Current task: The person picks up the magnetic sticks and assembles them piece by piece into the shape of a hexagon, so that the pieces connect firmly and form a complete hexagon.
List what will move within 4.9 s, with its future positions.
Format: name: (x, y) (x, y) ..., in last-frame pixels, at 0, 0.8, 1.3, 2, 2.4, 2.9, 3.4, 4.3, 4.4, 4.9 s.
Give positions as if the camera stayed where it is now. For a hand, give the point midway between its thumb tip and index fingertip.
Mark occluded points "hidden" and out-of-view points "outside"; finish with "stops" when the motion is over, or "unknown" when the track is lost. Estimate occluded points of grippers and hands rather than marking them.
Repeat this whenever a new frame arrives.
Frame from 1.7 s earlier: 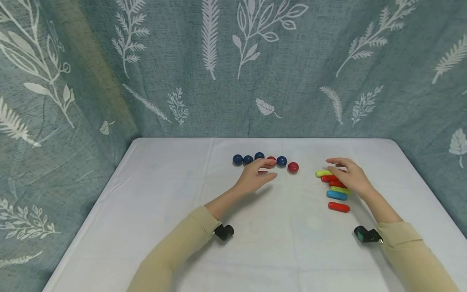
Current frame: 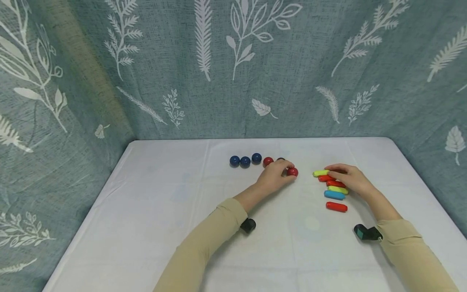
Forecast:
red magnetic ball: (293, 173) (285, 185) (269, 197) (238, 208) (234, 211) stops
yellow magnetic stick: (321, 174) (321, 174) (321, 174) (321, 174) (321, 174) (321, 173) (319, 172) (304, 175) (300, 176) (273, 194)
left hand: (283, 171) (276, 184) (263, 195) (234, 207) (230, 210) stops
right hand: (314, 170) (314, 170) (314, 170) (314, 170) (314, 170) (313, 170) (310, 169) (294, 175) (290, 177) (265, 193)

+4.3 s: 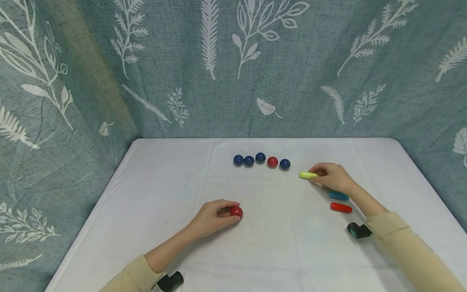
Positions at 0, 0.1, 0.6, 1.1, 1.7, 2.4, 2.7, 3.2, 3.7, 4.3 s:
yellow magnetic stick: (309, 175) (304, 176) (278, 194) (257, 207) (251, 208) stops
dark blue magnetic ball: (285, 165) (285, 165) (285, 165) (285, 165) (285, 165) (285, 165) (285, 165) (283, 169) (272, 192) (266, 203)
right hand: (298, 175) (294, 176) (269, 193) (249, 205) (244, 206) (257, 179) (275, 160) (270, 169) (261, 191) (255, 201)

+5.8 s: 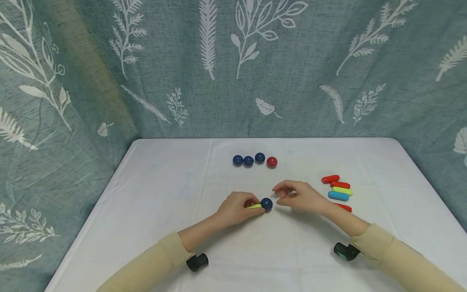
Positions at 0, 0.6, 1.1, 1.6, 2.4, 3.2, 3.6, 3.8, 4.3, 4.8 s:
dark blue magnetic ball: (266, 204) (265, 205) (265, 205) (265, 205) (258, 203) (256, 205) (256, 205) (255, 205) (253, 205) (251, 205)
red magnetic stick: (331, 178) (331, 178) (310, 182) (282, 199) (273, 202) (271, 204) (271, 204) (271, 204) (269, 204) (268, 203)
red magnetic ball: (271, 162) (271, 162) (271, 162) (271, 162) (271, 162) (271, 162) (272, 162) (273, 165) (282, 184) (283, 197)
right hand: (266, 195) (313, 177) (296, 182) (269, 199) (262, 201) (265, 161) (262, 162) (263, 165) (271, 183) (272, 197)

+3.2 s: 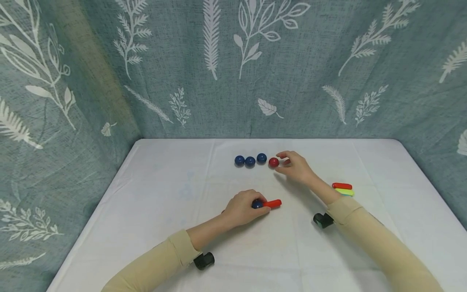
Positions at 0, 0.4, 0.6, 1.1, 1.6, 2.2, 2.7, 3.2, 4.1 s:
red magnetic ball: hidden hidden hidden (221, 212) (220, 212) (219, 212) (217, 216) (212, 218) (211, 218)
red magnetic stick: (273, 204) (273, 204) (273, 204) (270, 204) (269, 203) (269, 203) (268, 205) (263, 207) (263, 206)
red magnetic ball: (274, 163) (273, 162) (275, 165) (283, 184) (284, 197) (282, 200) (279, 203) (275, 204) (274, 205)
red magnetic stick: (342, 186) (342, 186) (342, 186) (342, 186) (342, 186) (342, 186) (342, 186) (342, 186) (318, 184)
left hand: (258, 205) (258, 205) (258, 205) (256, 204) (255, 204) (257, 202) (268, 204) (264, 205) (264, 205)
right hand: (266, 162) (264, 162) (265, 166) (273, 183) (274, 197) (271, 200) (274, 199) (326, 182) (303, 184)

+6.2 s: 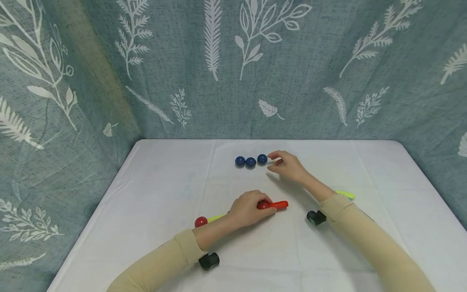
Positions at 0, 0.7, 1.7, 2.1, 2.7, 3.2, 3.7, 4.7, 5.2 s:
red magnetic ball: (201, 222) (201, 223) (197, 223) (195, 223) (194, 222) (194, 223) (189, 224) (188, 225) (185, 226)
yellow magnetic stick: (215, 218) (215, 218) (212, 218) (211, 218) (209, 218) (210, 219) (205, 220) (204, 220) (201, 222)
red magnetic stick: (279, 205) (279, 205) (275, 204) (273, 204) (271, 203) (275, 202) (271, 203) stops
dark blue magnetic ball: (262, 160) (262, 161) (291, 198) (288, 200) (287, 201) (287, 202) (282, 203) (282, 203) (278, 203)
yellow magnetic stick: (346, 195) (346, 195) (346, 195) (346, 195) (346, 195) (346, 195) (343, 193) (305, 200) (294, 202)
left hand: (263, 206) (263, 206) (259, 205) (259, 205) (267, 202) (275, 201) (271, 202) stops
right hand: (259, 161) (251, 160) (278, 196) (275, 200) (275, 201) (289, 194) (330, 189) (290, 200) (280, 201)

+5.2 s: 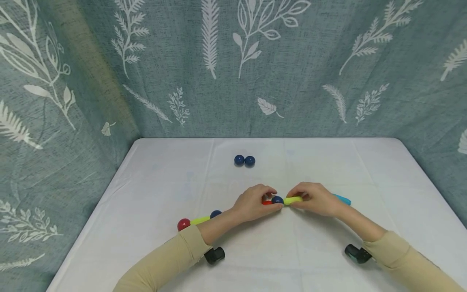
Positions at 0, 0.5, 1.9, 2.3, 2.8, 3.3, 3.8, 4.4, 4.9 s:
red magnetic ball: (184, 225) (172, 227) (170, 228) (170, 227) (168, 228) (188, 220) (207, 225) (248, 243) (256, 243)
yellow magnetic stick: (200, 221) (188, 222) (186, 222) (187, 222) (185, 222) (201, 216) (215, 209) (242, 226) (247, 234)
dark blue magnetic ball: (216, 214) (204, 217) (202, 217) (203, 217) (201, 216) (217, 203) (220, 195) (237, 210) hidden
red magnetic stick: hidden (219, 212) (217, 213) (217, 213) (213, 212) (231, 199) (233, 189) (241, 197) (240, 200)
red magnetic ball: hidden hidden hidden hidden hidden (245, 194) (246, 183) (245, 185) (243, 187)
red magnetic stick: (266, 203) hidden hidden hidden hidden (258, 189) (259, 179) (258, 178) (255, 180)
dark blue magnetic ball: (277, 201) (265, 200) (264, 201) (264, 199) (261, 199) (271, 183) (272, 175) (270, 173) (266, 173)
yellow magnetic stick: (293, 200) (280, 201) (280, 202) (279, 200) (277, 199) (285, 182) (286, 176) (284, 175) (280, 175)
dark blue magnetic ball: (250, 161) (250, 161) (282, 180) (297, 193) (291, 196) (300, 180) (300, 175) (299, 175) (295, 174)
left hand: (269, 199) (265, 202) (264, 202) (264, 200) (260, 199) (216, 202) (208, 208) (229, 221) (245, 239)
right hand: (279, 199) (267, 194) (270, 180) (284, 193) (271, 198) (279, 182) (280, 176) (278, 176) (274, 175)

